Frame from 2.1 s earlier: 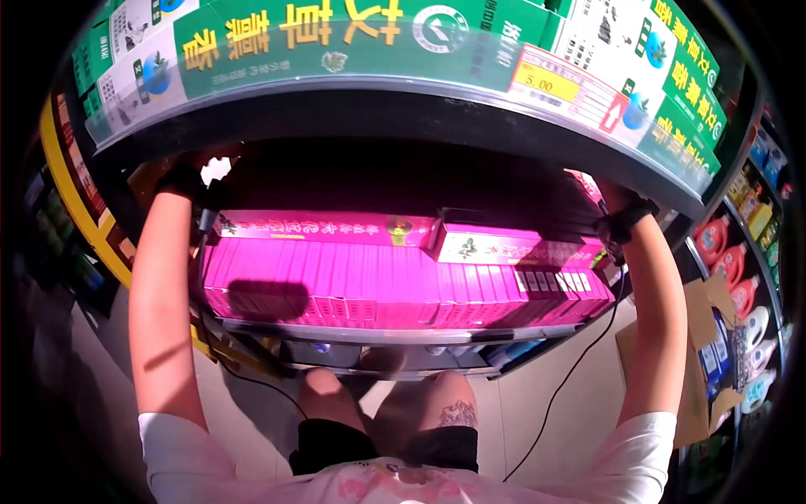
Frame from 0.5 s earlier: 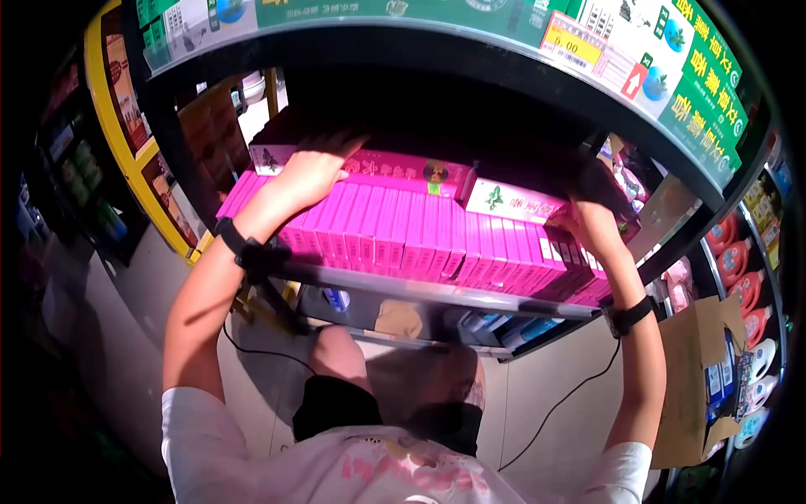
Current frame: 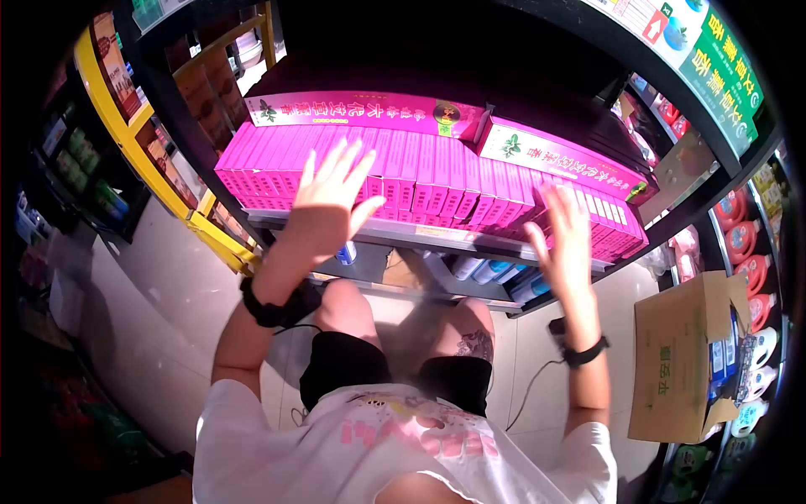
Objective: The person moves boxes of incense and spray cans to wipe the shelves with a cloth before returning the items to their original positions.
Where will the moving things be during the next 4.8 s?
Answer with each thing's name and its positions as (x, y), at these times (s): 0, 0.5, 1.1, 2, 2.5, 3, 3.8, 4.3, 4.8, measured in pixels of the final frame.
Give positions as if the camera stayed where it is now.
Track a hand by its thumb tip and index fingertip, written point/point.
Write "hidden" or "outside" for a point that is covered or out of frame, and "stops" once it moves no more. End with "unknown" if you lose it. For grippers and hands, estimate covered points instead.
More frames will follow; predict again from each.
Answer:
left hand: (376, 192)/(370, 142) (405, 196)/(384, 149) (417, 202)/(394, 167) (269, 164)/(227, 159) (322, 162)/(270, 149) (430, 200)/(431, 163) (286, 189)/(243, 173) (314, 261)/(298, 238) (344, 240)/(333, 218)
right hand: (531, 218)/(554, 177) (497, 212)/(526, 181) (485, 229)/(523, 200) (613, 224)/(644, 234) (526, 205)/(567, 184) (449, 210)/(471, 176) (518, 221)/(562, 203) (474, 269)/(490, 244) (418, 286)/(408, 261)

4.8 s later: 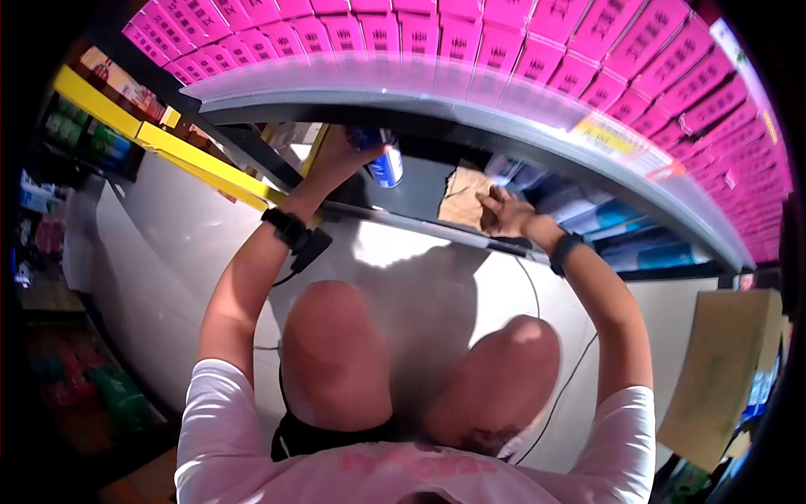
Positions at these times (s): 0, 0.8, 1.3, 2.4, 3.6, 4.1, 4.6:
dark blue spray can with white nozzle cap: (379, 154) (437, 165) (436, 202) (419, 148) (328, 219) (298, 242) (256, 231)
tan cleaning cloth: (467, 198) (495, 186) (451, 170) (435, 186) (482, 200) (434, 203) (373, 197)
left hand: (385, 150)/(370, 115) (441, 196)/(435, 146) (428, 236)/(438, 190) (437, 158)/(432, 140) (352, 254)/(365, 197) (300, 269)/(312, 224) (276, 251)/(270, 222)
right hand: (490, 230)/(478, 191) (508, 179)/(500, 175) (461, 176)/(442, 163) (430, 181)/(438, 155) (492, 215)/(489, 189) (455, 206)/(433, 205) (399, 204)/(379, 203)

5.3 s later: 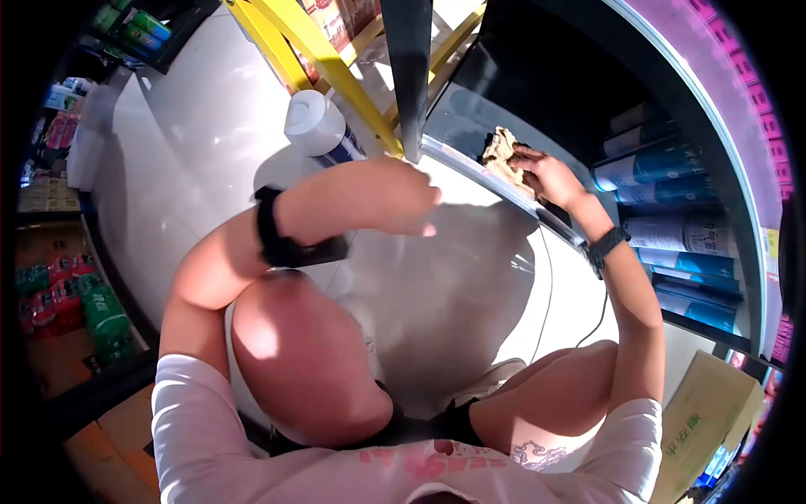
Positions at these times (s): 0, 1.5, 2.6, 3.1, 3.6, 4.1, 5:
tan cleaning cloth: (508, 161) (500, 139) (516, 146) (509, 109) (498, 89) (514, 86) (549, 93)
left hand: (424, 234)/(428, 198) (508, 186)/(494, 171) (514, 188)/(499, 177) (518, 153)/(508, 126) (487, 135)/(483, 99) (500, 116)/(492, 94) (501, 133)/(482, 95)
right hand: (527, 175)/(512, 160) (513, 176)/(509, 169) (517, 187)/(509, 166) (516, 152)/(514, 125) (483, 121)/(479, 93) (494, 103)/(502, 77) (549, 109)/(561, 102)

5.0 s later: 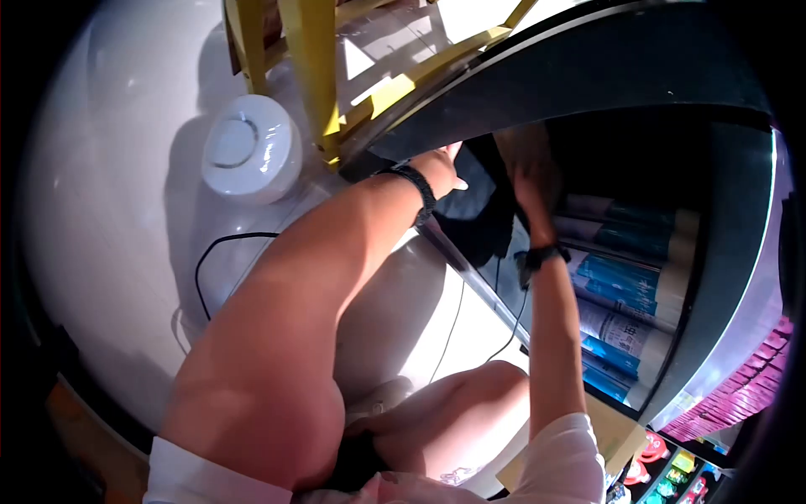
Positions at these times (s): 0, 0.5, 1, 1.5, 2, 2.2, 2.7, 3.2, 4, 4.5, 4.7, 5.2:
tan cleaning cloth: (525, 151) (520, 138) (500, 213) (523, 269) (551, 303) (546, 295) (551, 311) (560, 340) (560, 340) (560, 343) (527, 287) (577, 340)
light blue spray can with white cap: (616, 273) (616, 273) (616, 273) (616, 273) (616, 273) (616, 273) (616, 273) (596, 282) (602, 334) (611, 368) (586, 399) (486, 356)
left hand: (463, 179)/(458, 128) (463, 178)/(460, 124) (464, 178)/(465, 121) (489, 252)/(486, 240) (523, 282)/(519, 269) (508, 275)/(507, 265) (513, 290)/(511, 278) (600, 284)/(623, 249) (575, 328)/(603, 298) (560, 378)/(601, 350) (523, 408)/(577, 366) (450, 370)/(485, 314)
right hand: (513, 162)/(526, 158) (491, 127)/(503, 112) (467, 226)/(487, 204) (482, 259)/(480, 237) (511, 273)/(524, 249) (504, 262)/(511, 245) (522, 278)/(524, 272) (610, 284)/(618, 276) (575, 345)/(616, 314) (566, 327)/(590, 306) (520, 299)/(537, 274) (575, 342)/(577, 297)

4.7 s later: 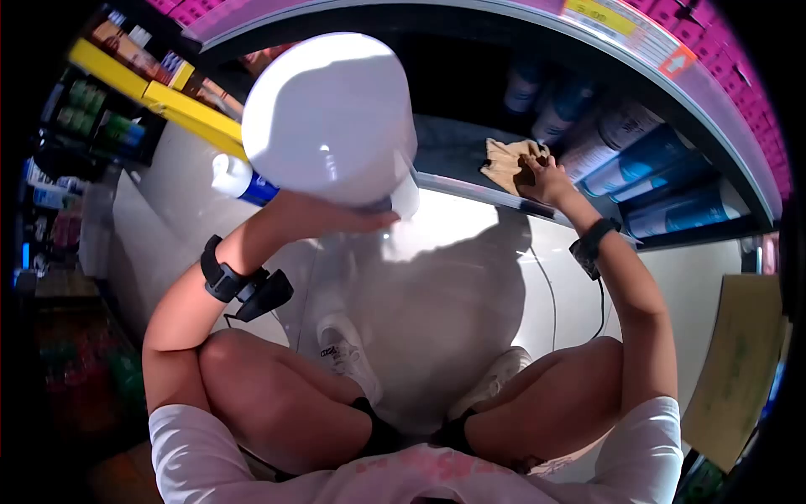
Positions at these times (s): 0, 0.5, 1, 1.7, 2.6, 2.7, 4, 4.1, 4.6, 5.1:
tan cleaning cloth: (516, 166) (420, 130) (375, 178) (384, 247) (414, 204) (411, 196) (427, 135) stops
light blue spray can with white cap: (353, 145) (373, 200) (342, 190) (357, 199) (313, 187) (309, 185) stops
left hand: (384, 213)/(390, 140) (379, 239)/(379, 182) (363, 218)/(348, 178) (366, 230)/(368, 176) (333, 208)/(316, 176) (330, 203)/(313, 174) (547, 166)/(547, 120) (587, 162)/(579, 104) (638, 144)/(615, 78) (629, 171)/(613, 101)
right hand: (524, 183)/(526, 152) (437, 136)/(409, 110) (362, 159)/(351, 161) (380, 205)/(370, 223) (396, 176)/(378, 189) (396, 165)/(375, 181) (619, 163)/(637, 158) (650, 179)/(670, 176) (673, 139)/(708, 142) (676, 142)/(710, 140)

